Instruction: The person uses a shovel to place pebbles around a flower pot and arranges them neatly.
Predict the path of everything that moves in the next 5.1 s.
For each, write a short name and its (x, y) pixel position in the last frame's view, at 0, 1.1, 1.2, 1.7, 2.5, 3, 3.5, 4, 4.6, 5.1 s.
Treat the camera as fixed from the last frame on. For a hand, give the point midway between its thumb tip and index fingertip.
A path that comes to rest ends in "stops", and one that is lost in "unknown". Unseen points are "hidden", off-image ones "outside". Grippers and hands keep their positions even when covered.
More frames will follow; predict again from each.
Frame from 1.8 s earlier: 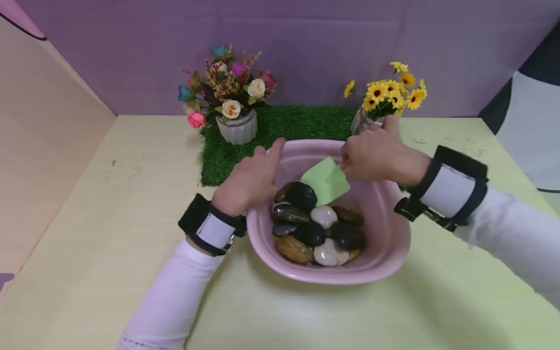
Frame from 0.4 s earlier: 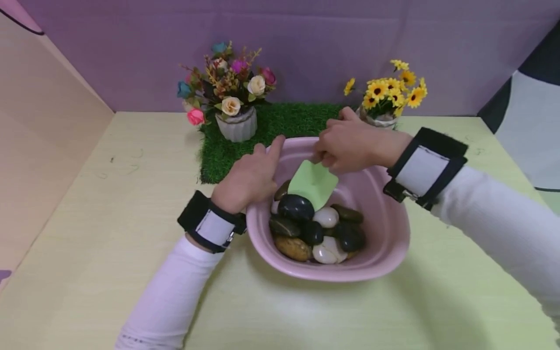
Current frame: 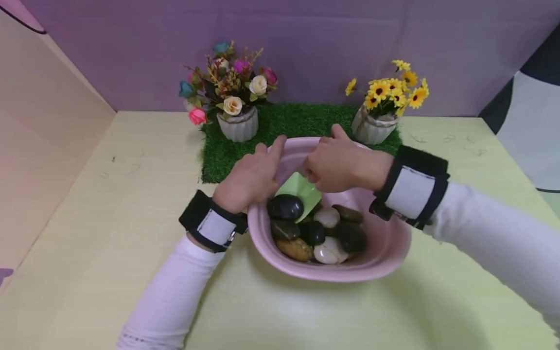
green shovel with wooden handle: (301, 193) (322, 217) (324, 217) (329, 218) (326, 216) (323, 214) (325, 223) (326, 222) (329, 225) (326, 227)
large black oval pebble: (285, 207) (297, 233) (299, 230) (308, 233) (304, 229) (298, 224) (297, 230) (298, 222) stops
long dark olive pebble: (285, 229) (306, 256) (306, 255) (318, 258) (309, 256) (300, 250) (298, 255) (294, 249) (294, 250) (289, 248)
right hand: (319, 180) (328, 204) (332, 204) (336, 204) (337, 204) (337, 202) (332, 213) (336, 212) (342, 218) (335, 222)

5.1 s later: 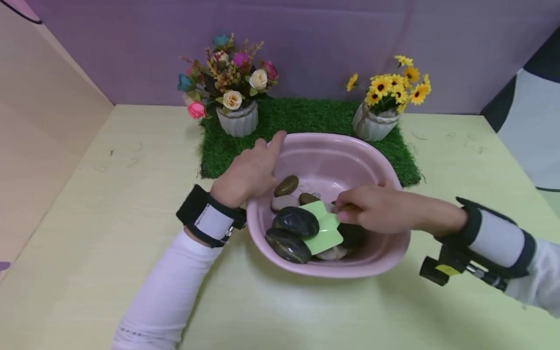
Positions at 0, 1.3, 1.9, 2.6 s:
green shovel with wooden handle: (326, 224) (328, 227) (331, 213) (346, 185)
large black oval pebble: (297, 222) (300, 225) (306, 207) (323, 176)
long dark olive pebble: (288, 245) (289, 245) (293, 226) (309, 191)
right hand: (335, 219) (339, 222) (344, 210) (360, 180)

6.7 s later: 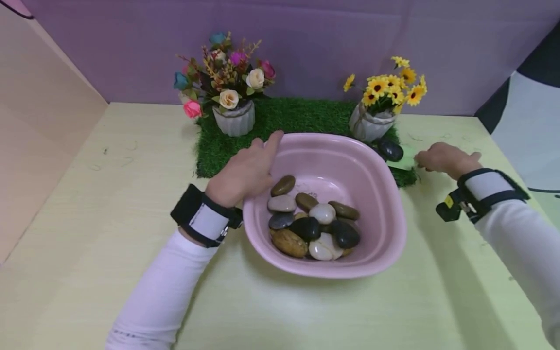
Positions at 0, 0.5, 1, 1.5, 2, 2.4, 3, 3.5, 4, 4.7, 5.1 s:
green shovel with wooden handle: hidden hidden (411, 153) (416, 159) (412, 144) (392, 137) (345, 171) (350, 183) (350, 187) (352, 196) (357, 201)

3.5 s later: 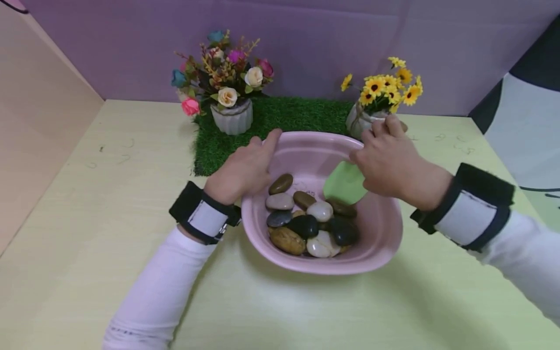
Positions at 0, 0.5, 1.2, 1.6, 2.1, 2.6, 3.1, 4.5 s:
green shovel with wooden handle: (347, 182) (348, 186) (349, 194) (354, 199) (359, 199) (354, 206) (346, 205) (346, 175)
right hand: (366, 169) (358, 169) (356, 182) (363, 183) (367, 182) (379, 180) (357, 182) (371, 154)

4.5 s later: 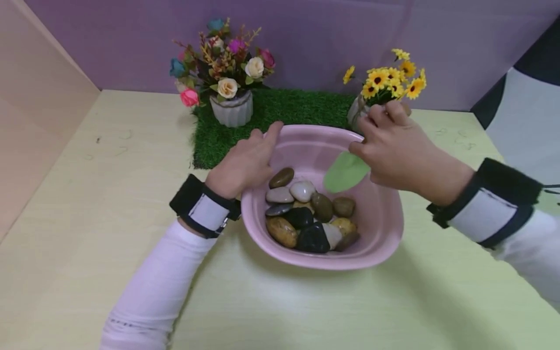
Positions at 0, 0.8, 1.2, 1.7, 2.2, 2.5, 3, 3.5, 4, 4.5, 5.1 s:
green shovel with wooden handle: (348, 170) (358, 189) (356, 193) (354, 206) (345, 206) (345, 210) (348, 210) (345, 213) (351, 216) (349, 220) (350, 205)
round gray-brown pebble: (344, 206) (345, 223) (346, 224) (338, 217) (333, 215) (334, 216) (335, 213) (330, 215) (338, 216) (335, 216) (337, 197)
speckled yellow pebble: (343, 227) hidden hidden hidden hidden hidden (334, 236) (331, 241) (335, 242) (328, 242) (330, 222)
right hand: (374, 149) (376, 177) (378, 182) (366, 190) (351, 193) (355, 198) (356, 198) (351, 199) (359, 203) (359, 205) (365, 191)

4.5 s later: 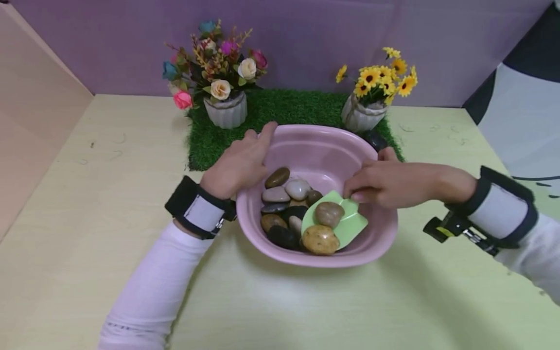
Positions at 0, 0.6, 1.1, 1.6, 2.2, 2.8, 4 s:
green shovel with wooden handle: (344, 218) (344, 203) (358, 172) (370, 160) (391, 138) (411, 121) (397, 132)
round gray-brown pebble: (329, 214) (330, 195) (345, 164) (356, 149) (381, 125) (401, 109) (390, 120)
speckled yellow pebble: (320, 239) (321, 219) (332, 186) (341, 167) (364, 138) (382, 117) (373, 123)
right hand: (353, 203) (358, 188) (367, 160) (381, 145) (407, 126) (426, 113) (411, 124)

